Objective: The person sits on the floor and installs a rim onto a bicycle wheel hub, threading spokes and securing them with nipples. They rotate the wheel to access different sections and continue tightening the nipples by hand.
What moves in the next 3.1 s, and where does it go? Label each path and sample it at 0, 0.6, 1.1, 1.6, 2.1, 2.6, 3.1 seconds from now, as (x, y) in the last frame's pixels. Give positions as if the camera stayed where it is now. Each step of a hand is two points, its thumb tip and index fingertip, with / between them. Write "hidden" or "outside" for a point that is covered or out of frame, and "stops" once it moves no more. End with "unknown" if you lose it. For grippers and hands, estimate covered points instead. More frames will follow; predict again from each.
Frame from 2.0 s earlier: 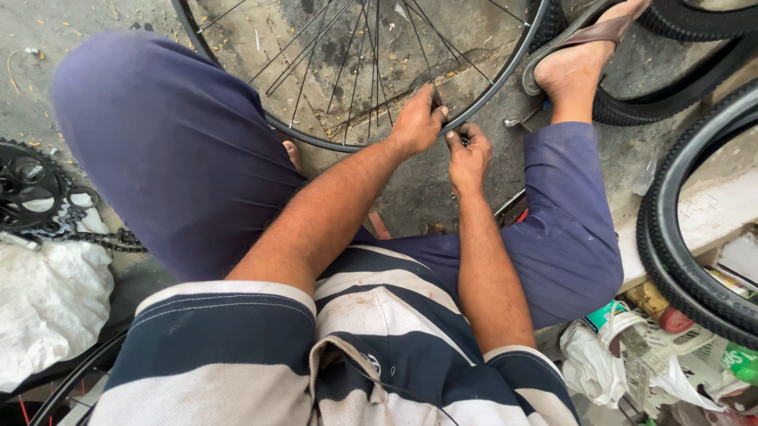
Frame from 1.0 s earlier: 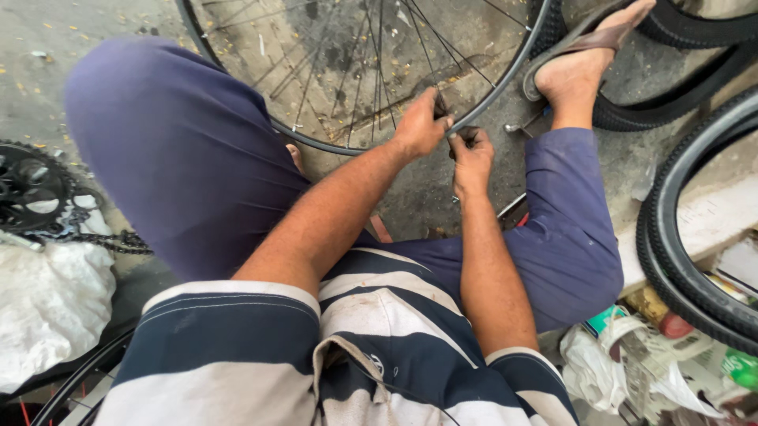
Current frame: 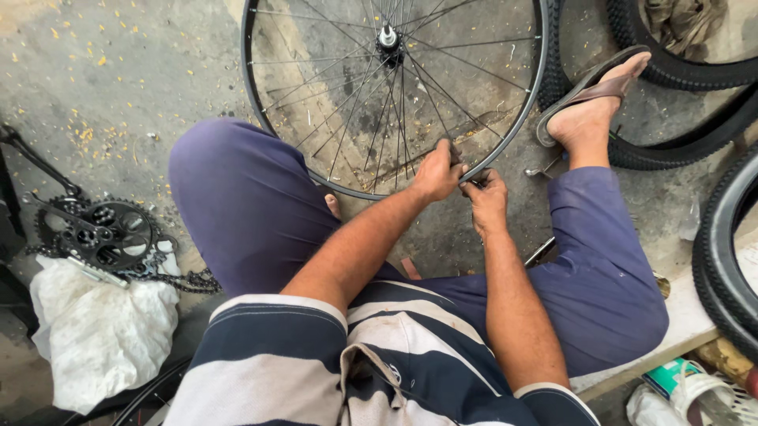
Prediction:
left hand: (466, 167)/(452, 154) (463, 165)/(450, 153) (460, 163)/(446, 149) (456, 153)/(444, 136) (449, 157)/(454, 148) (455, 156)/(450, 150) (442, 168)/(453, 145)
right hand: (461, 181)/(470, 177) (460, 182)/(475, 164) (453, 182)/(462, 167) (449, 171)/(450, 158) (451, 166)/(454, 155) (449, 169)/(454, 155) (452, 163)/(452, 158)

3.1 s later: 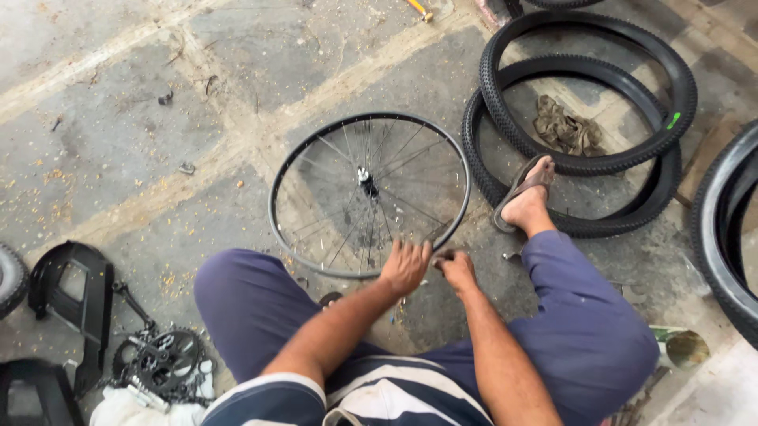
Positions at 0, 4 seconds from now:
spoked bicycle wheel: (370, 194) (421, 172)
right hand: (433, 259)/(433, 257) (394, 223)/(392, 213)

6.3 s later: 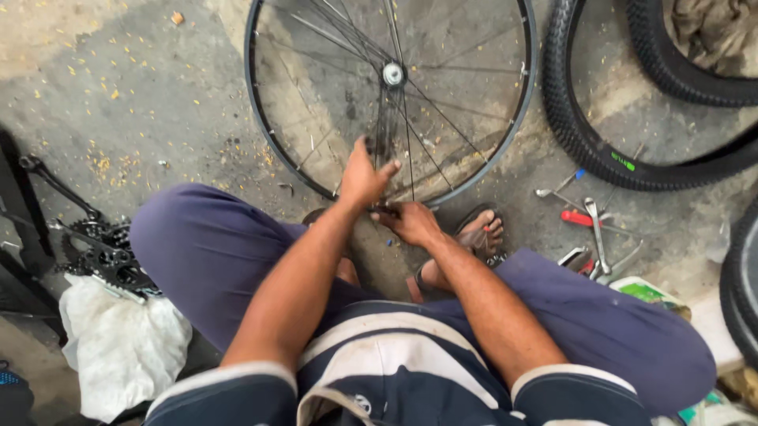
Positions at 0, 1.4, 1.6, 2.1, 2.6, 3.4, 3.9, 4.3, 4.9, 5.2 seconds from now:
spoked bicycle wheel: (391, 73) (384, 84) (384, 84) (381, 84) (360, 82) (382, 81) (383, 81) (384, 79) (373, 131) (375, 143)
left hand: (395, 156)/(365, 124) (387, 133)/(375, 122) (383, 130)/(374, 119) (371, 133)/(364, 113) (360, 128)/(362, 117) (378, 117)/(373, 120) (355, 107)/(339, 94) (383, 123)/(389, 132) (394, 156)/(381, 146) (394, 159)/(378, 144)
right hand: (376, 216)/(388, 215) (395, 112)/(399, 111) (406, 110)/(414, 110) (374, 121)/(378, 114) (365, 120)/(375, 119) (400, 128)/(422, 110) (372, 166)/(370, 173) (374, 180)/(374, 183) (433, 186)/(437, 198) (445, 197)/(455, 201)

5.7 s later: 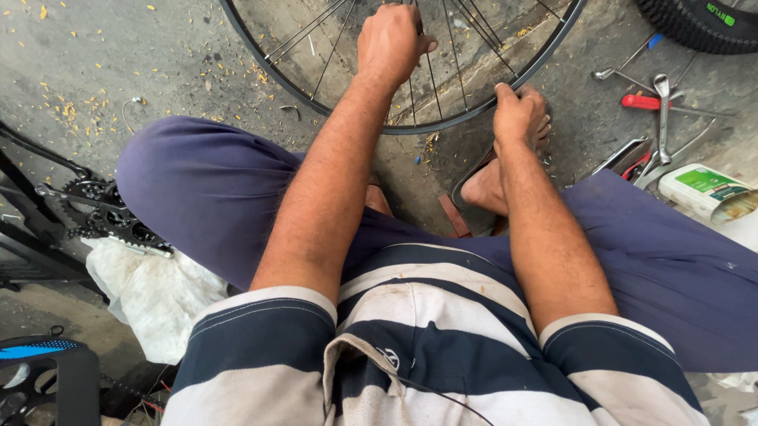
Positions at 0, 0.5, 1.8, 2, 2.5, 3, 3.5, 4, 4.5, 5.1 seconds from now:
spoked bicycle wheel: (400, 30) (401, 18) outside outside outside outside outside outside outside outside
left hand: (433, 45)/(413, 28) (432, 43)/(411, 28) (467, 81)/(450, 63) (476, 90)/(455, 77) (507, 78)/(484, 62) (501, 92)/(480, 77) (495, 88)/(478, 77) (512, 81)/(494, 74) (513, 83)/(495, 76) (516, 88)/(500, 69)
right hand: (499, 86)/(505, 92) (497, 83)/(503, 91) (531, 34)/(543, 43) (533, 33)/(550, 42) (548, 107)/(543, 93) (539, 129)/(543, 121) (501, 123)/(503, 118) (517, 105)/(538, 98) (513, 104)/(532, 100) (512, 101)/(520, 92)

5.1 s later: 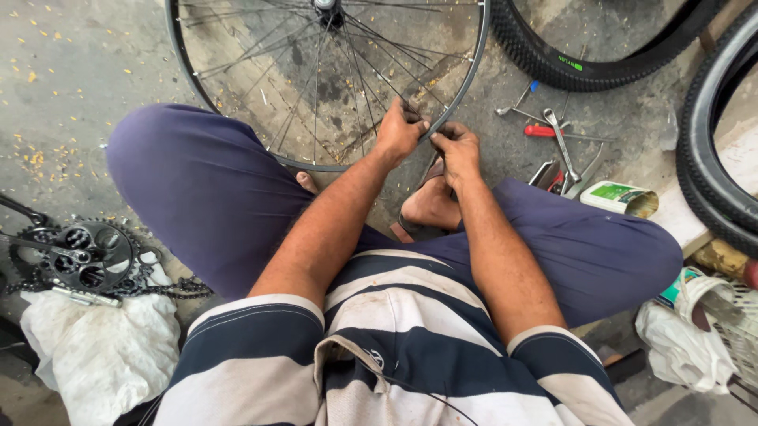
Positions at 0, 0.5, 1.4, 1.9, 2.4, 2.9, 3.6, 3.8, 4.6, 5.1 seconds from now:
spoked bicycle wheel: (328, 43) (328, 28) (329, 10) (328, 27) (327, 31) (329, 30) (338, 29) (337, 39) (343, 55) (335, 55)
left hand: (430, 120)/(415, 107) (427, 120)/(405, 106) (426, 118)/(402, 103) (425, 120)/(404, 105) (424, 121)/(403, 106) (372, 121)/(358, 98) (410, 127)/(398, 119) (423, 124)/(413, 116) (433, 124)/(424, 116) (432, 127)/(422, 116)
right hand: (428, 128)/(433, 121) (422, 133)/(429, 122) (420, 135)/(426, 124) (425, 139)/(425, 127) (431, 141)/(425, 128) (431, 136)/(426, 123) (443, 120)/(448, 124) (438, 137)/(443, 137) (432, 138)/(434, 134) (431, 135)/(437, 132)

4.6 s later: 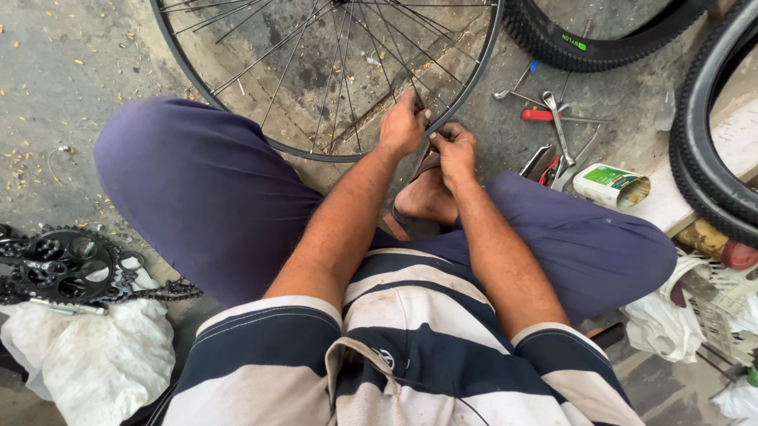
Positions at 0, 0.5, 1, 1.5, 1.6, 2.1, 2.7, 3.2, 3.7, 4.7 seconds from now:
spoked bicycle wheel: (329, 35) (320, 37) (319, 20) outside outside outside outside outside outside outside
left hand: (428, 112)/(418, 103) (428, 116)/(417, 103) (426, 113)/(408, 96) (428, 108)/(411, 91) (427, 109)/(409, 91) (427, 109)/(408, 93) (423, 103)/(404, 90) (308, 18)/outside outside (387, 107)/(374, 101)
right hand: (428, 128)/(430, 124) (427, 125)/(434, 122) (427, 126)/(433, 113) (442, 116)/(440, 109) (441, 115)/(439, 110) (440, 114)/(438, 110) (433, 102)/(430, 104) (435, 91)/(444, 93) stops

